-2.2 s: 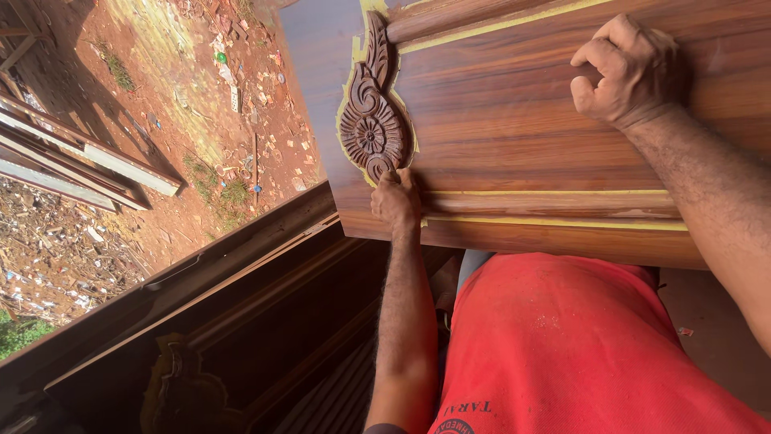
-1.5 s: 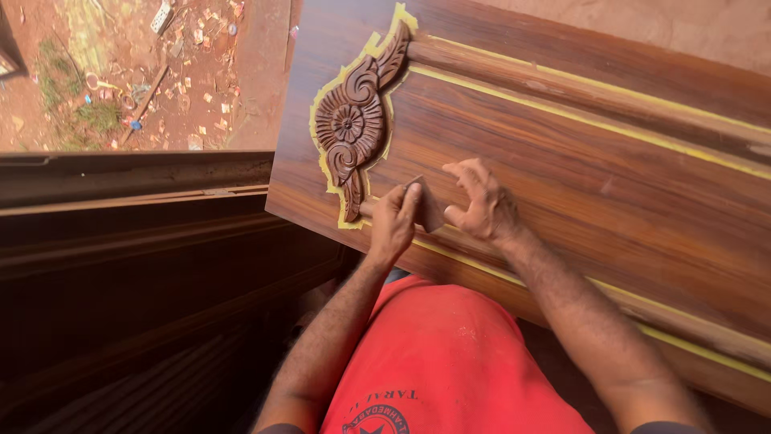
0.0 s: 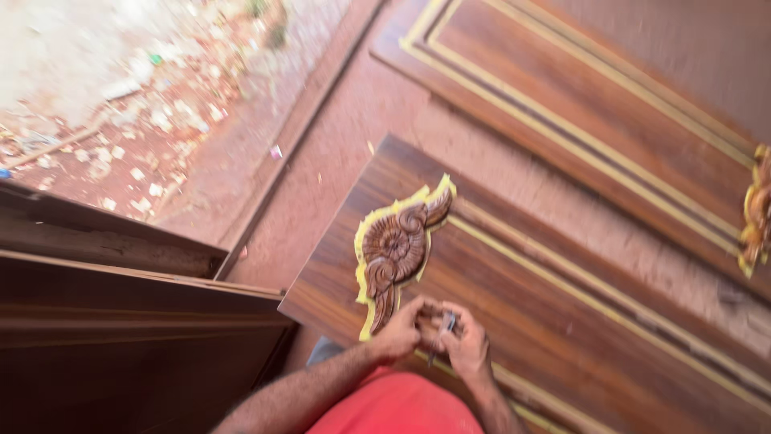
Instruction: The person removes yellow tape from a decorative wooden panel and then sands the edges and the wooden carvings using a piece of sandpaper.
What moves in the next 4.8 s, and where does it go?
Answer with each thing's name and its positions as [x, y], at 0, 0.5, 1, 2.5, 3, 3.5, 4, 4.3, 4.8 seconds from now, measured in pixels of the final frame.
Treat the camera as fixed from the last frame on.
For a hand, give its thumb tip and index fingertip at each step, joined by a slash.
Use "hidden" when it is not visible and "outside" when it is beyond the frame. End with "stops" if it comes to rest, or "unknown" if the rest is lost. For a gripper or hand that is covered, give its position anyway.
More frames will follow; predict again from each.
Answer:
folded piece of sandpaper, brown with blue backing: [443, 325] [462, 361] [426, 335] [382, 285] [379, 297] [380, 301] [372, 299] stops
left hand: [441, 343]/[444, 309] [447, 338]/[453, 335] [428, 334]/[429, 321] [386, 291]/[389, 283] [385, 292]/[386, 282] [383, 295]/[390, 289] [376, 299]/[383, 292] stops
right hand: [445, 326]/[445, 302] [479, 356]/[475, 349] [446, 348]/[447, 319] [428, 331]/[415, 308] [439, 324]/[428, 310] [436, 282]/[437, 260] [420, 260]/[427, 224] [411, 271]/[414, 252] [443, 273]/[427, 274]

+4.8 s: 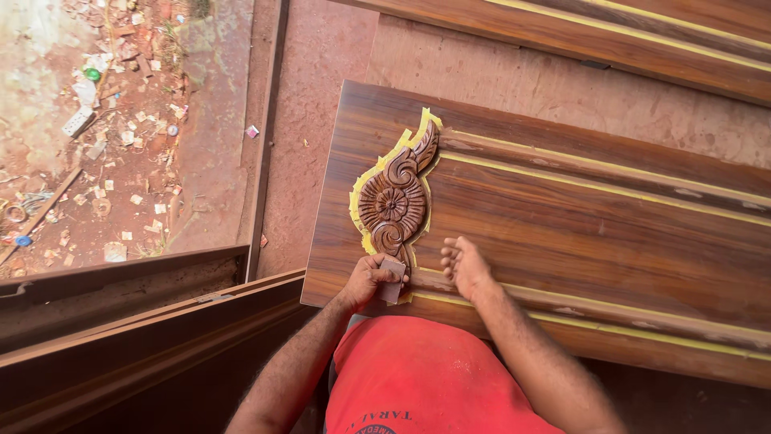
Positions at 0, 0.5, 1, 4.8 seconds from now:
folded piece of sandpaper, brown with blue backing: [392, 280] [401, 282] [415, 259] hidden
left hand: [394, 276]/[400, 266] [402, 274]/[404, 265] [423, 254]/[415, 252] [432, 238]/[424, 239]
right hand: [455, 228]/[439, 231] [624, 196]/[563, 193] [557, 175]/[580, 152] [533, 284]/[543, 286]

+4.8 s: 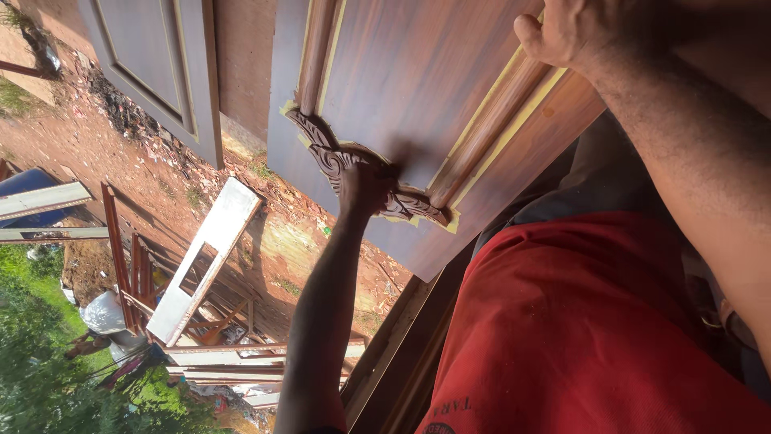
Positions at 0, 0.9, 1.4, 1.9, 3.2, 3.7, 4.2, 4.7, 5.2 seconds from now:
left hand: [393, 172]/[392, 180] [395, 179]/[393, 186] [391, 182]/[391, 185] [398, 180]/[395, 183] [364, 152]/[359, 166] [382, 167]/[384, 176] [374, 163]/[377, 173] [379, 170]/[383, 182] [341, 161]/[346, 138]
right hand: [550, 9]/outside [550, 19]/outside [555, 14]/[561, 13] [548, 15]/[557, 6] [555, 9]/[565, 15] [559, 2]/outside [564, 12]/outside [549, 3]/outside [527, 13]/outside

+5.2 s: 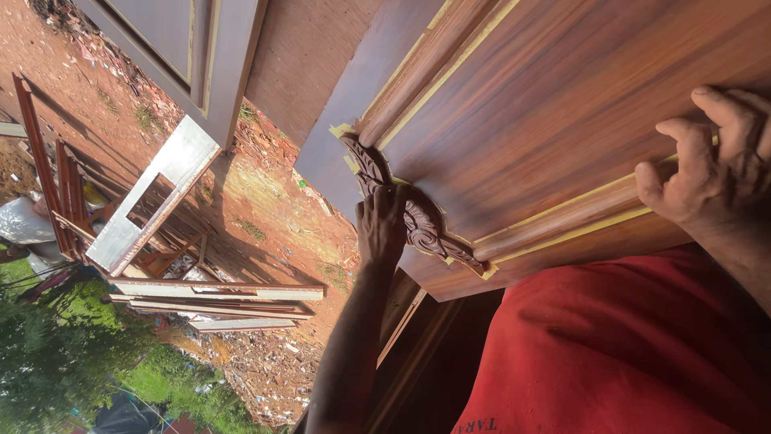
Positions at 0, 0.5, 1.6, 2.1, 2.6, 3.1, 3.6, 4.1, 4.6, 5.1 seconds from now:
folded piece of sandpaper, brown with blue backing: hidden hidden [456, 210] [415, 196] [396, 190] [396, 204] [398, 191] [402, 185] [404, 183] [382, 181]
left hand: [396, 208]/[405, 186] [400, 201]/[402, 178] [459, 229]/[453, 208] [356, 220]/[343, 205] [363, 193]/[343, 183] [365, 192]/[344, 182] [363, 190]/[341, 181] [365, 191]/[343, 183] [367, 194]/[346, 184] [361, 191]/[341, 179]
right hand: [645, 158]/[672, 129] [649, 154]/[669, 130] [559, 246]/[535, 207] [426, 189]/[410, 184] [409, 187]/[390, 184] [406, 211]/[384, 192] [398, 180]/[382, 180] [400, 179]/[391, 180] [404, 182]/[397, 183] [394, 178]/[383, 182]

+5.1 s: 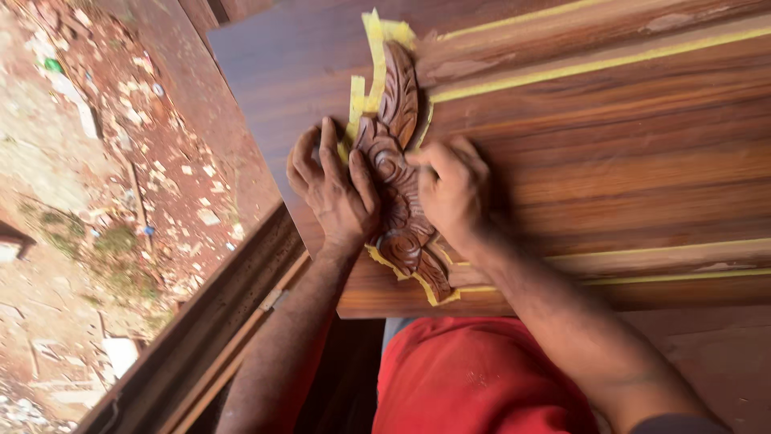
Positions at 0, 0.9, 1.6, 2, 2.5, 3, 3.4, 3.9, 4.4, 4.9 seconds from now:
folded piece of sandpaper, brown with blue backing: [418, 164] [497, 247] [467, 262] [468, 269] [461, 255] [447, 189] [438, 168] [427, 186] [432, 191] [435, 196]
left hand: [358, 161]/[327, 128] [439, 226]/[440, 188] [470, 282]/[471, 283] [472, 296]/[454, 268] [446, 268]/[439, 266] [356, 172]/[343, 156] [355, 168]/[341, 152] [357, 173]/[347, 159] [356, 173]/[346, 160] [355, 166]/[347, 152]
right hand: [436, 167]/[426, 166] [505, 242]/[501, 234] [470, 276]/[470, 229] [468, 281]/[462, 247] [461, 258]/[447, 249] [449, 194]/[429, 172] [441, 171]/[415, 162] [430, 172]/[410, 162] [433, 174]/[415, 170] [440, 191]/[415, 169]

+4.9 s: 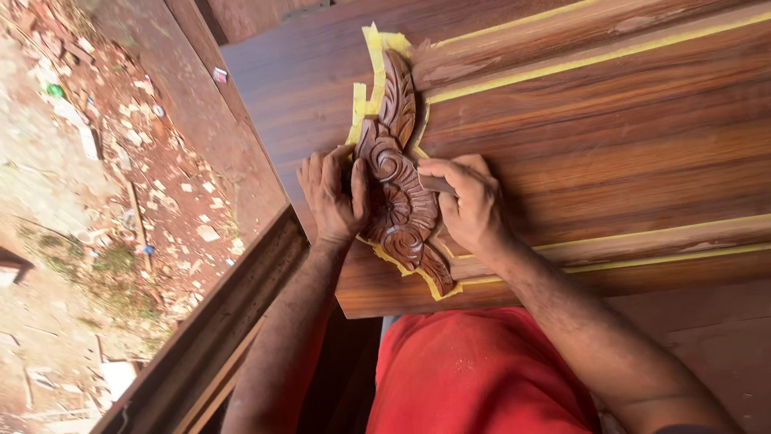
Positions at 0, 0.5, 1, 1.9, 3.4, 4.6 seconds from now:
folded piece of sandpaper, brown with blue backing: [435, 183] [419, 169] [414, 170] [503, 235] [416, 303] [418, 124]
left hand: [358, 157]/[350, 145] [357, 158]/[351, 147] [360, 164]/[352, 153] [427, 185]/[420, 162] [400, 326]/[417, 316] [420, 116]/[410, 110]
right hand: [439, 179]/[415, 158] [440, 175]/[416, 160] [442, 188]/[423, 166] [521, 241]/[500, 226] [445, 310]/[441, 300] outside

